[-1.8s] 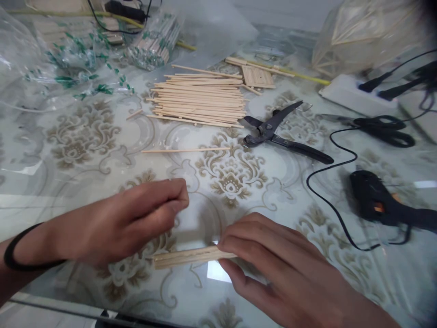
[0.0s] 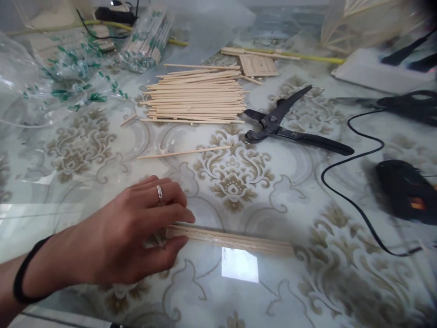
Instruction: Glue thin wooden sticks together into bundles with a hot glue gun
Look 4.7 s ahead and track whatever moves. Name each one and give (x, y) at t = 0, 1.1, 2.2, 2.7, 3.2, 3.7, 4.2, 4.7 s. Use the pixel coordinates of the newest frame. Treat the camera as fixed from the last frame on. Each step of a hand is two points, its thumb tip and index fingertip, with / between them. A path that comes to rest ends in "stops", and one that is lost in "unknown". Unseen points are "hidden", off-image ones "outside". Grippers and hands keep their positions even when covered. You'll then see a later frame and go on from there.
small bundle of wooden sticks: (225, 240) (225, 241) (224, 237) (214, 234) (210, 235) stops
black hot glue gun: (412, 194) (412, 194) (357, 237) (292, 257) (285, 262) stops
left hand: (175, 224)/(189, 228) (194, 234)/(195, 238) (199, 226)/(201, 238) (197, 225)/(198, 241) (198, 227)/(198, 240) (198, 226)/(197, 239) (198, 227)/(196, 240) (198, 226)/(199, 238)

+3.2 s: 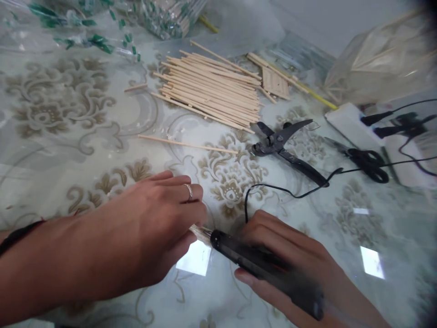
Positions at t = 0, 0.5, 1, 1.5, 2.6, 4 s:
small bundle of wooden sticks: (203, 236) (202, 236) (203, 236) (204, 235) (207, 236) (214, 238)
black hot glue gun: (268, 271) (265, 273) (266, 273) (264, 272) (271, 278) (287, 278)
right hand: (232, 256)/(246, 266) (235, 256)/(251, 272) (235, 254)/(254, 271) (239, 253)/(261, 274) (249, 252)/(262, 277) (257, 261)/(286, 287)

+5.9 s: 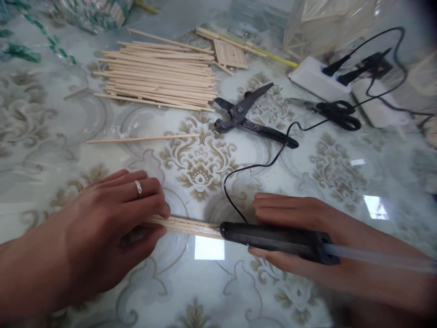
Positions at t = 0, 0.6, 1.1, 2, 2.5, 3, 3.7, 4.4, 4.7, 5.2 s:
black hot glue gun: (280, 241) (288, 241) (290, 239) hidden hidden (287, 229) (288, 227) (286, 225) (290, 226) (315, 175)
right hand: (253, 230)/(292, 255) (258, 234)/(306, 260) (260, 228)/(310, 259) unknown

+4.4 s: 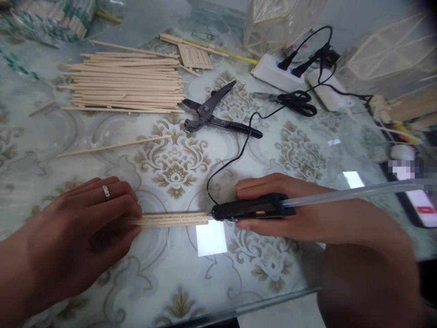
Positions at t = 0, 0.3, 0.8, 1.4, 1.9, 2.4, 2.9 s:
small bundle of wooden sticks: (159, 220) (159, 219) (157, 219) (153, 220) stops
black hot glue gun: (253, 209) (254, 209) (274, 162) (264, 161) stops
left hand: (135, 215)/(134, 226) (135, 216)/(135, 225) (135, 216)/(135, 224) (129, 224)/(134, 222) (82, 219)/(97, 212) (83, 218)/(93, 224) (84, 220)/(81, 238)
right hand: (232, 216)/(256, 228) (233, 219)/(261, 229) (244, 172)/(254, 172) (273, 167)/(267, 159) (203, 223)/(198, 211) (206, 213)/(208, 216) (202, 209)/(209, 215)

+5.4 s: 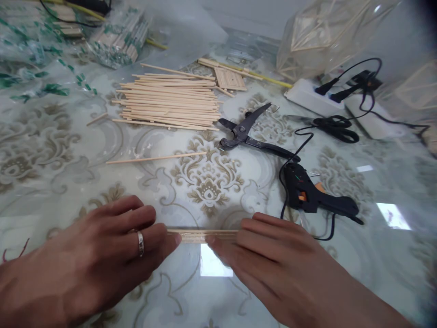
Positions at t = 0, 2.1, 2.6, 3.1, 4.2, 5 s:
small bundle of wooden sticks: (198, 236) (194, 238) (197, 237) (196, 237) (191, 237) (187, 238)
right hand: (230, 249)/(209, 246) (233, 273)/(199, 246) (228, 253)/(207, 249) (218, 230)/(218, 243) (219, 229)/(219, 245) (216, 233)/(215, 241)

